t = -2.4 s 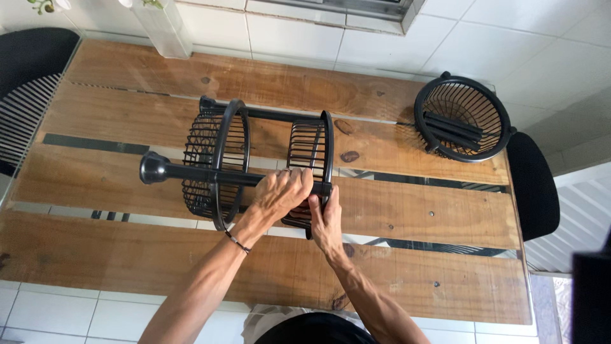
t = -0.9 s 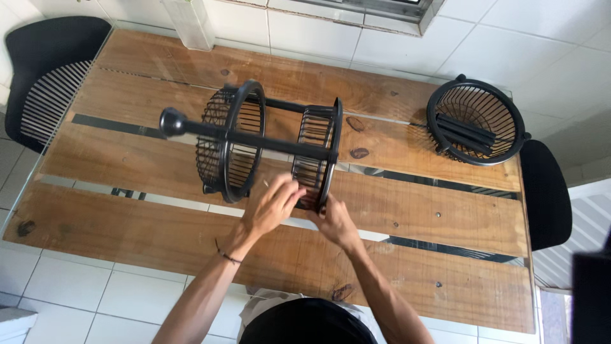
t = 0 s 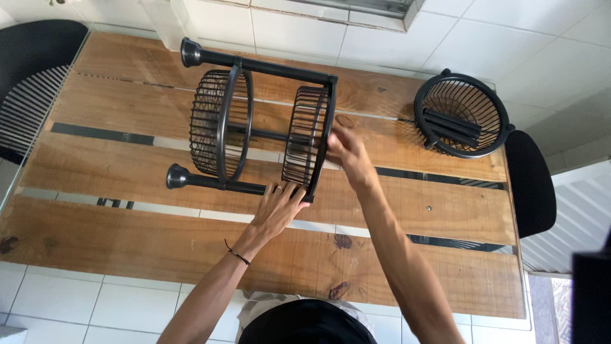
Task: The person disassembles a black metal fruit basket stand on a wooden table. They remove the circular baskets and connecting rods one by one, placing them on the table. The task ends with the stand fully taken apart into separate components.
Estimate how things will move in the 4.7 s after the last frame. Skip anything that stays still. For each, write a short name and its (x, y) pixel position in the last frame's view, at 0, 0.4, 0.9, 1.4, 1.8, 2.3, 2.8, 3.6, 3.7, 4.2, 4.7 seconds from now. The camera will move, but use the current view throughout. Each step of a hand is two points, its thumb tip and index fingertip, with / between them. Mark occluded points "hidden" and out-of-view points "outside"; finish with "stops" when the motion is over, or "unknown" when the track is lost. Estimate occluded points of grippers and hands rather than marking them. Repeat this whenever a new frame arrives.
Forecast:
black wire basket with feet: (220, 125) (219, 122) (223, 146) (224, 153) (224, 151) (224, 152) (225, 147) (223, 147) (222, 147) (222, 144) (222, 141)
round black wire basket: (309, 139) (313, 126) (317, 147) (317, 154) (318, 154) (316, 155) (316, 149) stops
black connecting rod: (270, 136) (272, 151) hidden hidden hidden hidden (281, 201) (285, 198) (285, 198) (281, 199) (276, 197)
black connecting rod: (284, 72) (284, 64) (285, 95) (285, 109) (284, 109) (282, 110) (282, 106) (279, 104) stops
left hand: (309, 205)/(303, 189) (323, 188)/(315, 171) (327, 185)/(321, 162) (326, 177)/(314, 156) (325, 174)/(316, 149) (326, 173)/(310, 155) (327, 159)/(313, 140) (329, 157)/(309, 145) (329, 157)/(309, 145) (331, 157)/(306, 145) (329, 153)/(308, 132)
right hand: (330, 139)/(326, 129) (313, 196)/(317, 181) (325, 182)/(326, 172) (324, 178)/(327, 167) (322, 176)/(326, 170) (322, 174)/(326, 164) (327, 159)/(330, 151) (330, 154)/(328, 157) (330, 154)/(328, 156) (332, 156)/(329, 157) (323, 159)/(335, 147)

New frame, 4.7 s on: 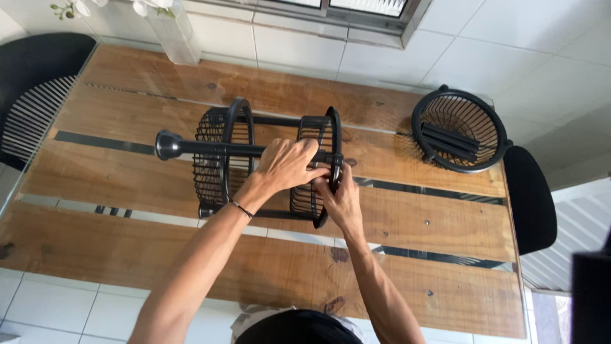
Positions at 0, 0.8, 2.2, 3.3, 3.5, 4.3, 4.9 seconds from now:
round black wire basket: (317, 166) (315, 164) (308, 157) (309, 152) (309, 152) (310, 155) (336, 158)
black connecting rod: (274, 214) (272, 218) (271, 163) (275, 158) (275, 158) (273, 158) (268, 158)
black connecting rod: (281, 121) (281, 143) (283, 205) (292, 202) (293, 203) (285, 204) (275, 204)
left hand: (327, 172)/(307, 152) (303, 236)/(296, 211) (318, 174)/(308, 160) (321, 166)/(306, 155) (321, 166)/(307, 153) (323, 170)/(301, 158) (322, 174)/(306, 151)
right hand: (321, 178)/(333, 166) (315, 196)/(318, 184) (314, 180)/(320, 171) (321, 166)/(323, 165) (321, 166)/(321, 165) (322, 169)/(322, 168) (344, 175)/(346, 170)

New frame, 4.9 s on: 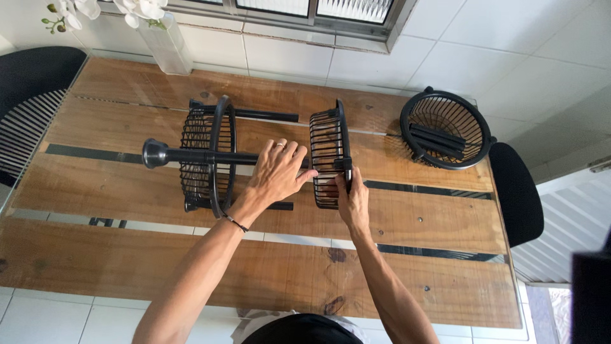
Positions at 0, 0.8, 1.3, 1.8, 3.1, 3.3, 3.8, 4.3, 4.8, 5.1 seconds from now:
black wire basket with feet: (208, 157) (225, 149) (233, 146) (233, 149) (233, 149) (233, 149) (233, 149) (232, 142) (230, 176) (233, 175)
round black wire basket: (330, 157) (348, 167) (350, 173) (379, 168) (357, 124) (358, 121) (355, 110) stops
black connecting rod: (263, 160) (279, 164) (283, 166) (288, 172) (288, 172) (288, 172) (288, 172) (272, 164) (272, 184) (277, 173)
black connecting rod: (271, 205) (225, 210) (229, 208) (235, 214) (235, 214) (235, 214) (235, 214) (235, 224) (264, 236) (276, 221)
left hand: (317, 173)/(299, 151) (314, 193)/(300, 175) (317, 199)/(307, 172) (357, 188)/(337, 179) (326, 156)/(318, 156) (328, 153)/(320, 153) (325, 211)/(324, 208) (244, 178)/(222, 143) (246, 189)/(227, 152) (256, 194)/(235, 162)
right hand: (338, 173)/(340, 168) (357, 197)/(359, 189) (358, 202)/(361, 194) (373, 221)/(370, 204) (379, 164)/(386, 154) (378, 163)/(386, 152) (353, 175)/(352, 168) (281, 177)/(277, 171) (281, 191)/(276, 175) (291, 182)/(290, 154)

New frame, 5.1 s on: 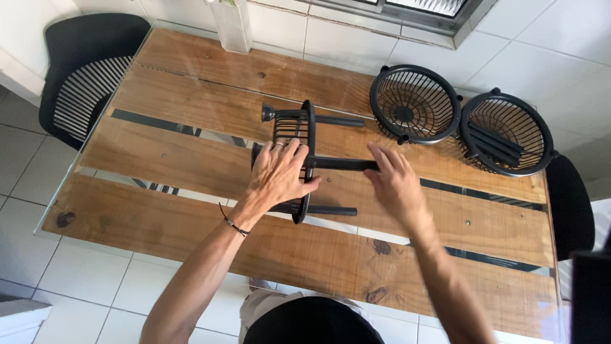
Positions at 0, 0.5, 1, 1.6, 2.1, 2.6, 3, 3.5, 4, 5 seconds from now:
black wire basket with feet: (291, 161) (291, 159) (295, 160) (288, 145) (289, 140) (287, 140) (290, 137) (291, 133) (276, 139) (273, 144)
black connecting rod: (355, 165) (364, 166) (362, 175) (339, 185) (337, 182) (341, 170) (341, 171) (340, 173) (356, 171) (360, 183)
black connecting rod: (330, 210) (319, 209) (330, 214) (315, 209) (314, 204) (318, 204) (316, 202) (314, 200) (313, 200) (298, 217)
left hand: (319, 182)/(302, 149) (320, 180)/(301, 151) (317, 184)/(305, 157) (293, 178)/(289, 155) (291, 174)/(286, 162) (295, 166)/(291, 154) (298, 165)/(294, 152) (294, 163)/(289, 154) (288, 155)/(280, 149) (297, 154)/(301, 123)
right hand: (362, 175)/(367, 148) (338, 209)/(338, 166) (341, 191)/(339, 168) (340, 194)/(363, 202) (337, 196)/(346, 197) (341, 180)/(361, 174) (340, 180)/(358, 186) (336, 184)/(357, 181) (357, 185)/(374, 181) (358, 196)/(372, 197)

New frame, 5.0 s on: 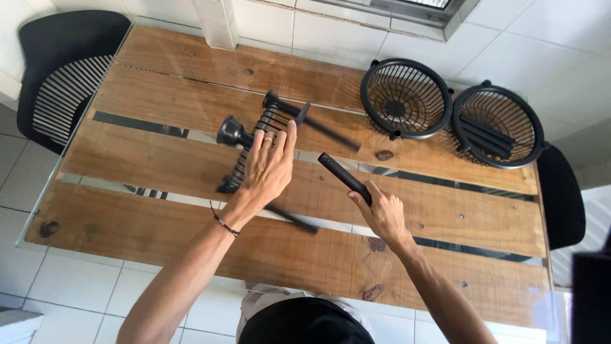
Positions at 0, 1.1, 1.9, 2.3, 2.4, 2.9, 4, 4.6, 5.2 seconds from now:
black wire basket with feet: (263, 143) (261, 181) (258, 176) (258, 176) (258, 176) (258, 176) (258, 176) (257, 139) (269, 123)
black connecting rod: (350, 182) (368, 188) (415, 128) (399, 120) (397, 120) (401, 118) (396, 104) stops
black connecting rod: (289, 217) (287, 247) (268, 236) (268, 236) (268, 236) (268, 236) (268, 236) (262, 209) (310, 175)
left hand: (286, 154)/(289, 122) (317, 185)/(337, 169) (379, 129)/(374, 115) (374, 125)/(362, 110) (374, 129)/(363, 111) (382, 131)/(373, 112) (286, 238)/(287, 218) (239, 216)/(230, 197) (277, 179)/(265, 157)
right hand: (349, 195)/(363, 195) (386, 202)/(393, 186) (440, 145)/(455, 130) (411, 135)/(429, 121) (407, 135)/(425, 121) (408, 129)/(424, 116) (285, 209)/(287, 203) (265, 218)/(263, 203) (299, 179)/(300, 179)

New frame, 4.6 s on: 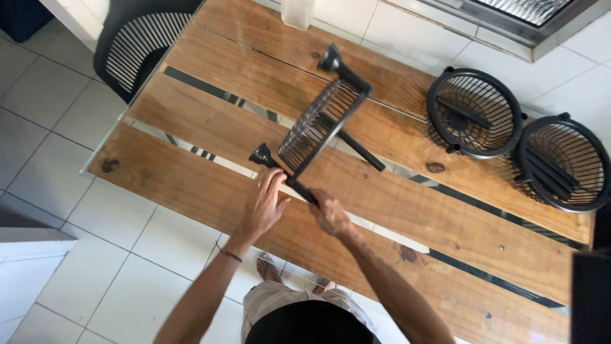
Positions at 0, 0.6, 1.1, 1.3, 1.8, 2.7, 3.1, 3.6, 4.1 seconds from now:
black wire basket with feet: (320, 126) (340, 113) (345, 125) (350, 137) (346, 139) (337, 131) (332, 137) stops
black connecting rod: (311, 197) (374, 174) (397, 178) (405, 183) (404, 175) (405, 156) (399, 156) (404, 165) (396, 158)
left hand: (290, 199)/(286, 179) (337, 172)/(330, 147) (349, 170)/(338, 148) (363, 177)/(343, 150) (368, 175)/(340, 151) (367, 162)/(333, 146) (365, 158)/(333, 140) (364, 160)/(333, 139) (358, 159)/(324, 141)
right hand: (311, 206)/(311, 191) (360, 176)/(358, 176) (389, 178)/(384, 192) (400, 179)/(395, 195) (394, 181)/(403, 181) (393, 165)/(403, 154) (385, 160)/(401, 160) (390, 160)/(393, 180) (383, 167)/(393, 163)

